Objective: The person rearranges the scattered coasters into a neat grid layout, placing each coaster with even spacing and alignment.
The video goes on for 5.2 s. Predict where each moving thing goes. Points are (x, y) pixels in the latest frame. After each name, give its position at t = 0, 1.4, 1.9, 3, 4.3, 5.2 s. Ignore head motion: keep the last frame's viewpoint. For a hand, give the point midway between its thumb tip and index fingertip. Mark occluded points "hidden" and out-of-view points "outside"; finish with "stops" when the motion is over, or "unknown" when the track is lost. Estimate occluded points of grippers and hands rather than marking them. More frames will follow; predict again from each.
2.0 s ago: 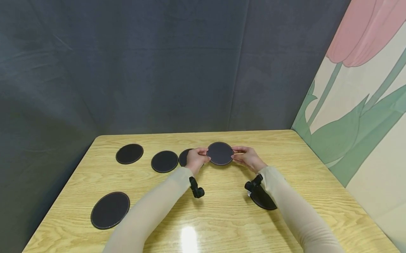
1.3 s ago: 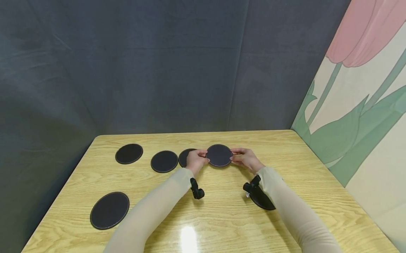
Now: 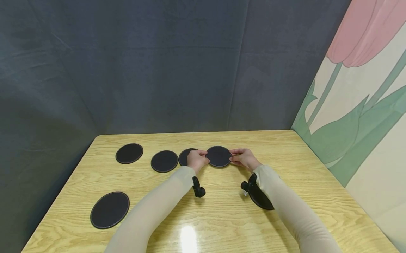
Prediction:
left hand: (213, 157) (213, 158) (213, 158) (213, 158) (213, 157) (210, 148)
right hand: (234, 156) (234, 156) (234, 156) (233, 157) (233, 157) (232, 146)

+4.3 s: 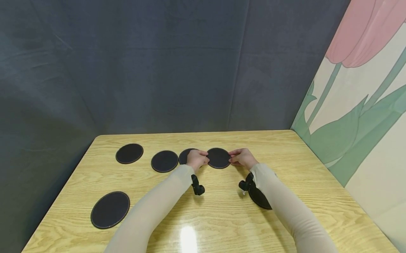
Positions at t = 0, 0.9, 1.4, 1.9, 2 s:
left hand: (214, 157) (210, 148) (198, 139) (170, 137) (162, 137)
right hand: (233, 157) (232, 146) (225, 143) (211, 140) (206, 140)

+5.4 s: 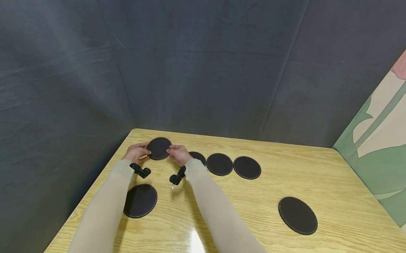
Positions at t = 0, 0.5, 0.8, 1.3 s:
round black coaster: (159, 148) (161, 146) (164, 144) (169, 142)
left hand: (154, 147) (156, 146) (158, 144) (162, 142)
right hand: (173, 148) (177, 146) (180, 143) (185, 141)

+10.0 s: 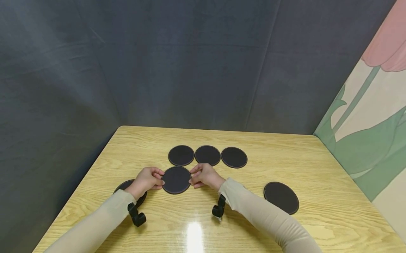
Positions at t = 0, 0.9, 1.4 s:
left hand: (169, 180) (167, 170) (179, 164)
right hand: (194, 178) (201, 170) (214, 163)

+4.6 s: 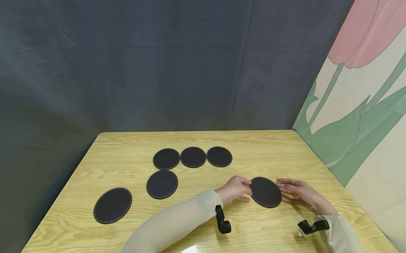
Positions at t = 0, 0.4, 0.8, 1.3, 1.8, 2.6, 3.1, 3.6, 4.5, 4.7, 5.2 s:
round black coaster: (265, 192) (264, 191) (260, 189) (251, 184) (243, 180) (231, 172) (220, 168) (207, 169) (197, 173) (196, 175) (196, 177)
left hand: (257, 189) (256, 187) (253, 184) (243, 180) (235, 175) (222, 168) (210, 165) (198, 166) (188, 170) stops
right hand: (281, 183) (280, 183) (275, 183) (267, 179) (260, 176) (249, 168) (238, 163) (226, 164) (215, 170) (214, 171) (213, 173)

